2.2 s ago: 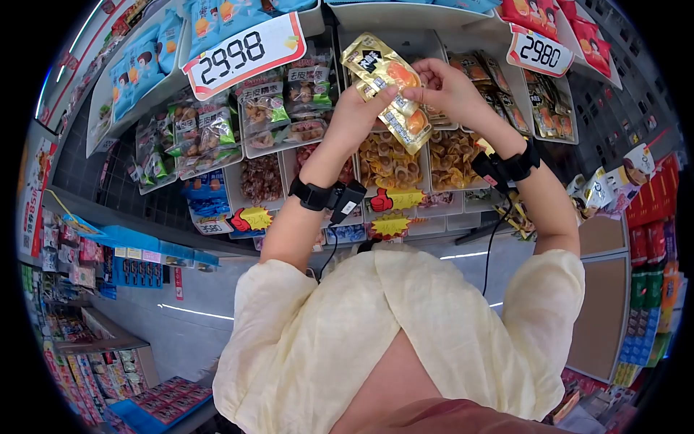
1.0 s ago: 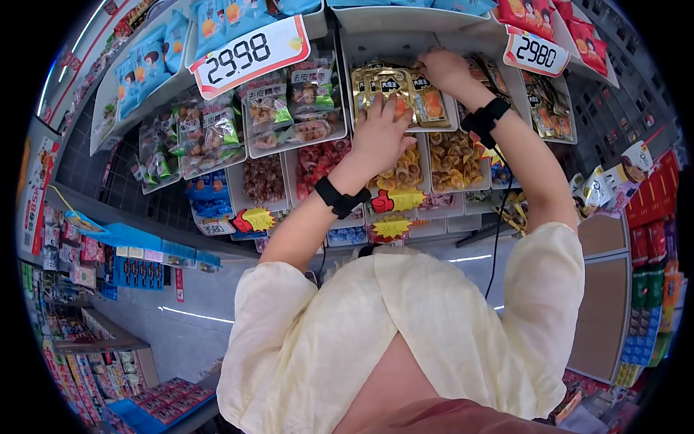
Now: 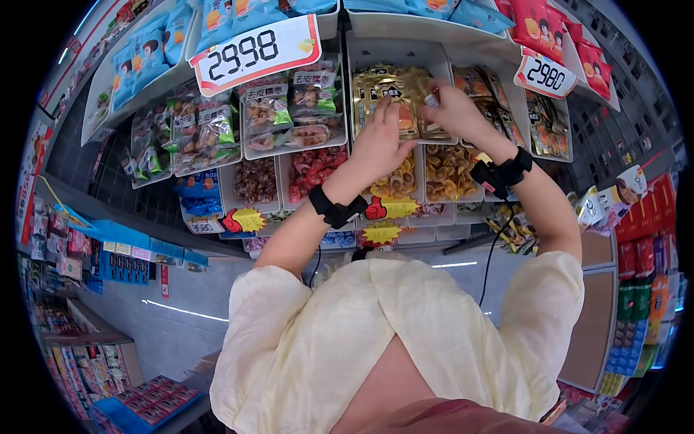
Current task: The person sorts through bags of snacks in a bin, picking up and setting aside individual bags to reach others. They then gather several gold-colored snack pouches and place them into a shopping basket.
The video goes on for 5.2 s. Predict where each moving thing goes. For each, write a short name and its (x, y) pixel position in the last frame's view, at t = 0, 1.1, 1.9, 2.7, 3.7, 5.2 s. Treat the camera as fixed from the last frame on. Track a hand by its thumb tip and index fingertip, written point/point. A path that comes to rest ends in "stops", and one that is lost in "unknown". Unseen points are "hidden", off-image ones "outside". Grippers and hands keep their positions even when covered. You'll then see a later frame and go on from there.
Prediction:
gold snack pouch: hidden (377, 59) (382, 77) (371, 98) stops
gold snack pouch: hidden hidden (430, 107) (415, 105) (404, 100) (404, 100)
left hand: (411, 141)/(396, 102) (419, 156)/(422, 121) (377, 81)/(372, 77) (419, 138)/(414, 112) (425, 150)/(416, 109) (412, 150)/(419, 117)
right hand: (422, 109)/(430, 85) (385, 61)/(394, 54) (432, 92)/(426, 77) (428, 113)/(415, 81) (369, 59)/(367, 64) (417, 70)/(413, 69)

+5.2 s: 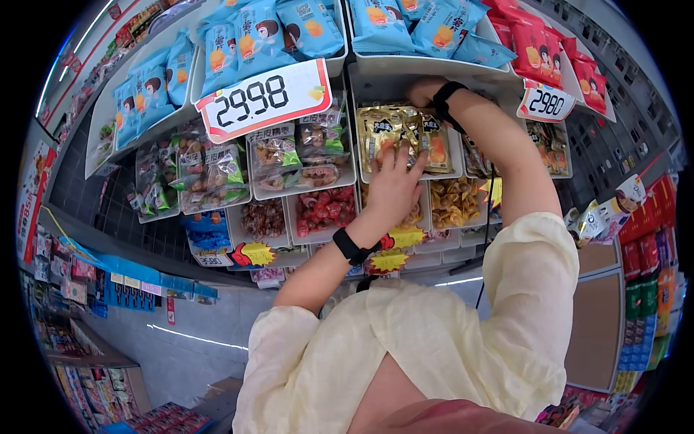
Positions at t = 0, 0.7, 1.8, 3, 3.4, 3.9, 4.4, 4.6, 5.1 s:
gold snack pouch: hidden (399, 92) (395, 130) (365, 128) (392, 122) (380, 129) stops
gold snack pouch: hidden hidden hidden (408, 140) (417, 154) (417, 154) (422, 141) (421, 134) hidden
left hand: (419, 185)/(425, 153) (418, 187)/(424, 156) (402, 129)/(404, 134) (366, 126)/(358, 111) (374, 132)/(369, 118) (406, 175)/(403, 151) (423, 173)/(412, 137) (423, 188)/(420, 150) (419, 191)/(419, 154)
right hand: (418, 100)/(414, 99) (423, 87)/(420, 78) (409, 168)/(417, 140) (410, 141)/(424, 122) (413, 119)/(414, 114) (406, 124)/(403, 92) (431, 145)/(442, 111) (428, 153)/(427, 128) (360, 100)/(369, 94)

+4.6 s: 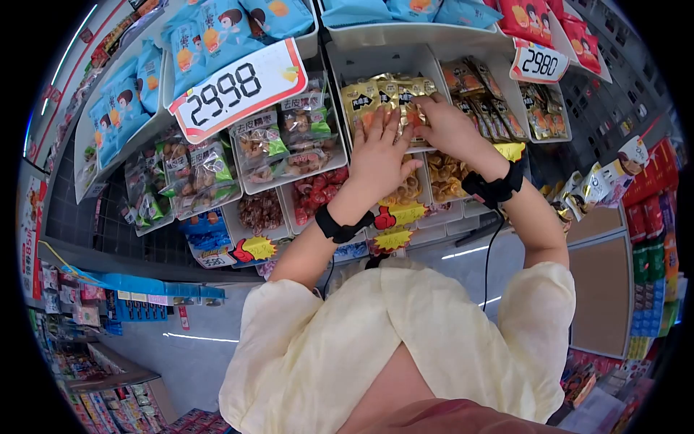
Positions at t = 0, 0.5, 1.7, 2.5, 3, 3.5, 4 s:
gold snack pouch: hidden hidden hidden hidden (399, 65) (362, 116) (364, 109)
left hand: (418, 161)/(411, 122) (415, 165)/(410, 127) (404, 161)/(404, 132) (406, 167)/(406, 135) (406, 160)/(393, 133) (378, 150)/(374, 116) (399, 161)/(387, 139)
right hand: (420, 124)/(416, 99) (342, 78)/(352, 72) (426, 115)/(410, 109) (383, 52)/(381, 43) (420, 61)/(416, 60) (390, 159)/(384, 150) (386, 66)/(389, 63)

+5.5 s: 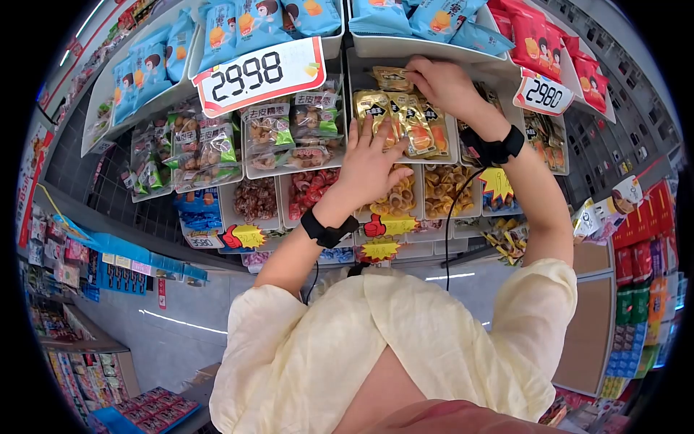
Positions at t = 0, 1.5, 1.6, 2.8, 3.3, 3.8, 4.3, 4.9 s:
gold snack pouch: (394, 79) (381, 110) (386, 111) hidden hidden hidden hidden hidden
gold snack pouch: hidden hidden hidden hidden hidden (400, 74) (414, 114) (416, 123)
left hand: (408, 171)/(407, 139) (382, 138)/(371, 126) (383, 137)/(370, 122) (422, 179)/(430, 153) (422, 179)/(429, 154) (413, 165)/(415, 154) (418, 157)/(416, 120) (407, 167)/(412, 153)
right hand: (410, 74)/(413, 69) (452, 103)/(458, 89) (449, 105)/(456, 88) (408, 77)/(409, 76) (398, 79)/(403, 77) (408, 57)/(407, 53) (425, 140)/(423, 128) (406, 80)/(407, 79)

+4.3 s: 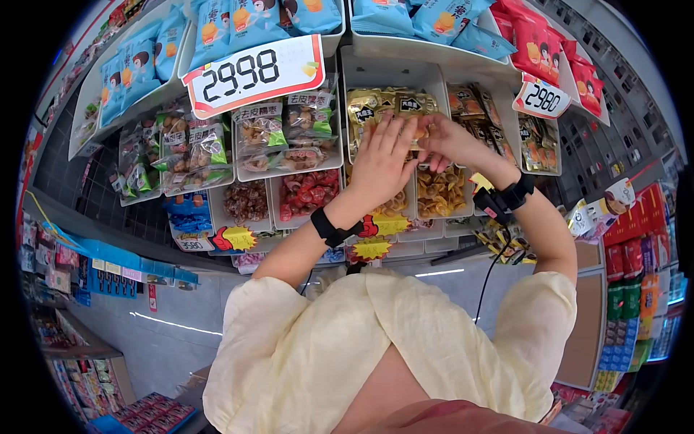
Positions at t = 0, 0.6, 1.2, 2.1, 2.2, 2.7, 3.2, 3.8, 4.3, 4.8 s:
gold snack pouch: hidden hidden (390, 80) (414, 126) (414, 126) (370, 120) (389, 152) (372, 117) (375, 127) (375, 127)
left hand: (415, 159)/(413, 122) (403, 169)/(407, 155) (403, 169)/(410, 154) (405, 144)/(403, 107) (398, 140)/(405, 115) (357, 125)/(358, 136) (400, 162)/(410, 161) (389, 174)/(391, 147) (392, 162)/(395, 137) (475, 177)/(476, 162)
right hand: (422, 142)/(419, 130) (400, 80)/(402, 79) (394, 66)/(398, 62) (446, 140)/(443, 132) (444, 141)/(443, 135) (421, 154)/(425, 146) (407, 134)/(403, 111) (408, 154)/(405, 125) (417, 159)/(418, 135) (500, 157)/(503, 156)

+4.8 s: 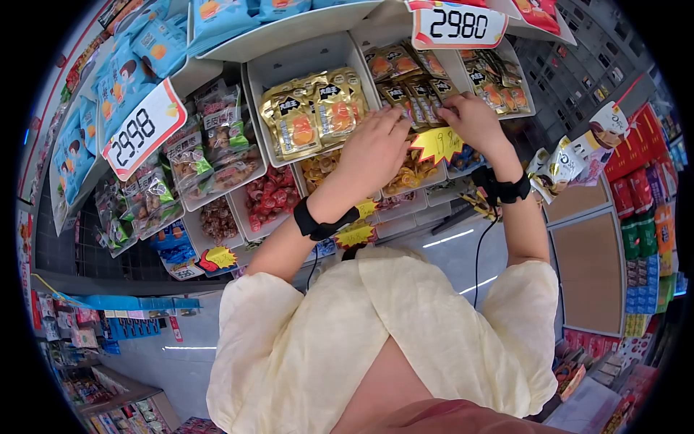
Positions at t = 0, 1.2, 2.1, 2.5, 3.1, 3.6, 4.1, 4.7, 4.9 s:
stack of gold and purple snack pouches: (412, 101) (419, 106) (419, 91) (423, 107) (419, 112) (379, 131) (374, 141) (393, 136) (390, 140)
bunch of gold and purple snack pouches: hidden hidden hidden hidden hidden (414, 108) (409, 104) (413, 103) (431, 98)
left hand: (407, 143)/(406, 125) (405, 120)/(395, 114) (410, 105)/(411, 94) (405, 77)/(420, 82) (416, 96)/(412, 87) (361, 108)/(365, 104) (355, 117)/(359, 111) (375, 110)/(379, 105) (376, 111)/(379, 106)
right hand: (443, 110)/(449, 108) (425, 131)/(436, 93) (440, 92)/(426, 74) (454, 112)/(438, 88) (442, 96)/(439, 69) (432, 90)/(441, 85) (413, 82)/(420, 88) (413, 87)/(414, 92) (432, 84)/(432, 88)

